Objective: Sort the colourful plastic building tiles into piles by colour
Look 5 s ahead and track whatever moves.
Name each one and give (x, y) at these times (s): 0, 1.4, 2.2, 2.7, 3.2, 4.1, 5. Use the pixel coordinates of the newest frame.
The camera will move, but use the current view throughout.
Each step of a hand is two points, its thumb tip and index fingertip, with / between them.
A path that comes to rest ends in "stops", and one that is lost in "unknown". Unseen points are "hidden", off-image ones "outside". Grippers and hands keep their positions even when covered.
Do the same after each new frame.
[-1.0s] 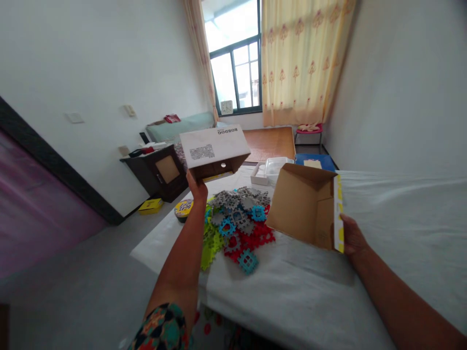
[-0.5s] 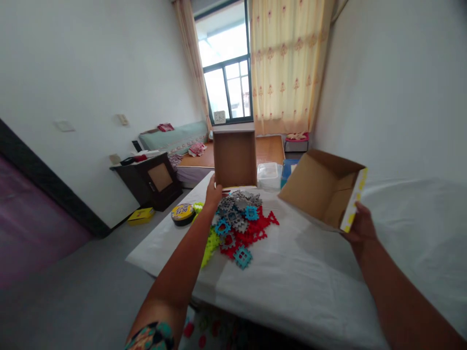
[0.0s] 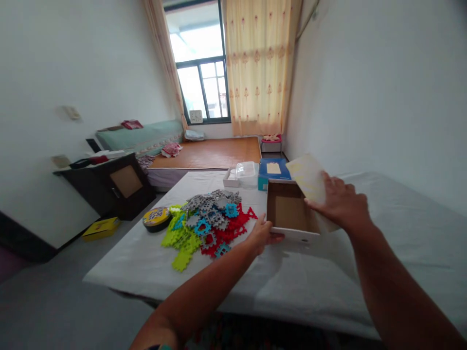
white cardboard shoebox: hidden (296, 238) (325, 188) (303, 183) stops
yellow shoebox lid: (312, 185) (291, 208) (324, 169) (301, 169) stops
round black tin: (158, 225) (158, 225) (158, 225) (158, 225) (159, 227) (205, 222) (191, 193)
round yellow tin lid: (156, 216) (156, 216) (156, 216) (156, 216) (156, 219) (209, 212) (268, 211)
right hand: (305, 198)/(323, 174) (301, 211)/(307, 202) (340, 177)/(339, 174) (312, 170)/(310, 173) unknown

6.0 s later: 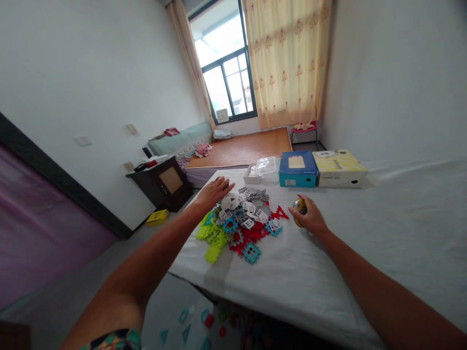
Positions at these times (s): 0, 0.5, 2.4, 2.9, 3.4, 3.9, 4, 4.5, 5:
round black tin: (233, 198) (270, 213) (377, 176) stops
round yellow tin lid: (300, 211) (288, 216) (376, 167) stops
left hand: (222, 196)/(236, 186) (275, 229)/(273, 195) (204, 239)/(200, 226) (237, 265)/(223, 230) (245, 237)/(238, 216) (240, 241)/(236, 220) (235, 239)/(232, 222) (216, 228)/(208, 213) (234, 214)/(230, 201)
right hand: (291, 208)/(297, 195) (282, 213)/(282, 197) (385, 165)/(393, 163) (302, 236)/(295, 215) (259, 216)/(254, 205) (237, 208)/(231, 200) (241, 211)/(233, 204) (271, 224)/(263, 197) (250, 212)/(246, 196)

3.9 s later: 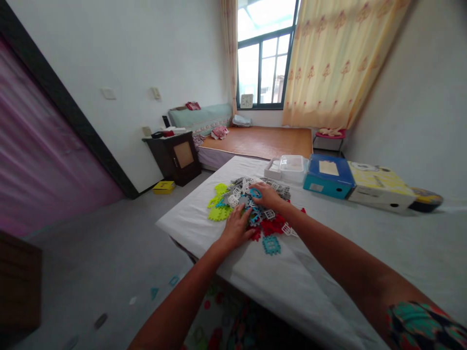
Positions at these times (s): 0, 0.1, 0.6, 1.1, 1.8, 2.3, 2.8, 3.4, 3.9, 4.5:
heap of colourful plastic tiles: (252, 207) (251, 208) (254, 209) (258, 208) (260, 208) (264, 208) (267, 209) (265, 211) stops
left hand: (253, 232)/(252, 210) (249, 229)/(249, 212) (229, 213)/(222, 196) (252, 204)/(250, 190) (247, 178)/(245, 174) (255, 186)/(256, 179) (251, 191)/(252, 182) (259, 196)/(260, 188) unknown
right hand: (255, 199)/(250, 189) (259, 203)/(252, 193) (289, 224)/(285, 195) (270, 206)/(268, 189) (291, 202)/(286, 194) (292, 204)/(286, 199) (292, 201)/(290, 195) (278, 198)/(275, 192) (319, 219)/(314, 213) (299, 250)/(289, 232)

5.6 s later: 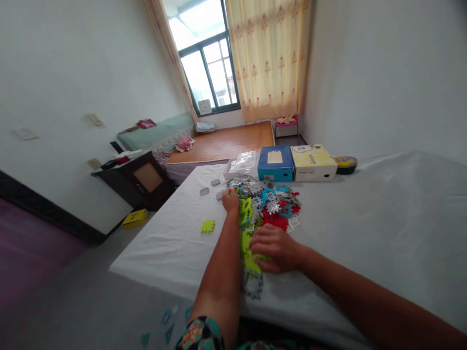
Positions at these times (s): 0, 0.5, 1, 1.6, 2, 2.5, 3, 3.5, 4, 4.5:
heap of colourful plastic tiles: (264, 207) (260, 206) (265, 214) (268, 216) (265, 225) (267, 224) (267, 225) (266, 222) (268, 221) (277, 211)
left hand: (231, 189)/(235, 188) (222, 203)/(224, 202) (214, 187)/(217, 190) (225, 184)/(228, 185) (244, 197)/(241, 202) (249, 177)/(249, 178) (233, 179)/(234, 182) (224, 190)/(228, 186) (232, 262)/(233, 220) (274, 234)/(268, 210)
right hand: (259, 259)/(254, 254) (260, 246)/(258, 247) (302, 194)/(299, 193) (297, 198)/(295, 192) (298, 196)/(295, 193) (298, 197)/(295, 193) (297, 196)/(294, 192) (303, 189)/(298, 189) (324, 258)/(316, 223) (308, 210)/(303, 201)

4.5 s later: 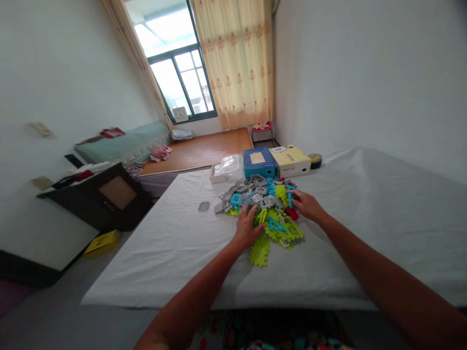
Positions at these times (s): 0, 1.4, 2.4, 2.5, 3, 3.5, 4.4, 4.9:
blue square frame tile: hidden hidden hidden hidden hidden (304, 180) (321, 189) (318, 188)
left hand: (265, 227)/(257, 207) (235, 199)/(237, 196) (233, 199)/(238, 198) (235, 199)/(239, 198) (246, 201)/(243, 196) (237, 197)/(240, 196) stops
right hand: (290, 202)/(285, 195) (319, 185)/(311, 184) (340, 202)/(332, 199) (338, 202)/(332, 199) (316, 199)/(312, 195) (299, 188)/(298, 179) (318, 191)/(321, 182) (316, 192)/(317, 184)

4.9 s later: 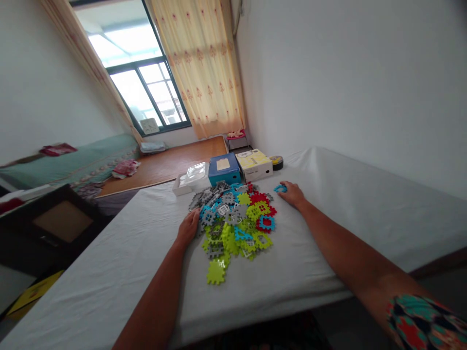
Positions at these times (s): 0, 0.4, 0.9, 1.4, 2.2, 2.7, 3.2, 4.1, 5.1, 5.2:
blue square frame tile: (281, 189) (277, 176) (280, 177) (292, 175) (318, 173) (295, 176) (297, 175) (301, 173) stops
red plastic tile: hidden hidden hidden hidden hidden hidden hidden (255, 198) (279, 181) (278, 181)
right hand: (279, 193)/(280, 184) (275, 185)/(277, 178) (281, 181)/(285, 175) (293, 179)/(297, 174) (317, 177)/(325, 173) (296, 179)/(299, 175) unknown

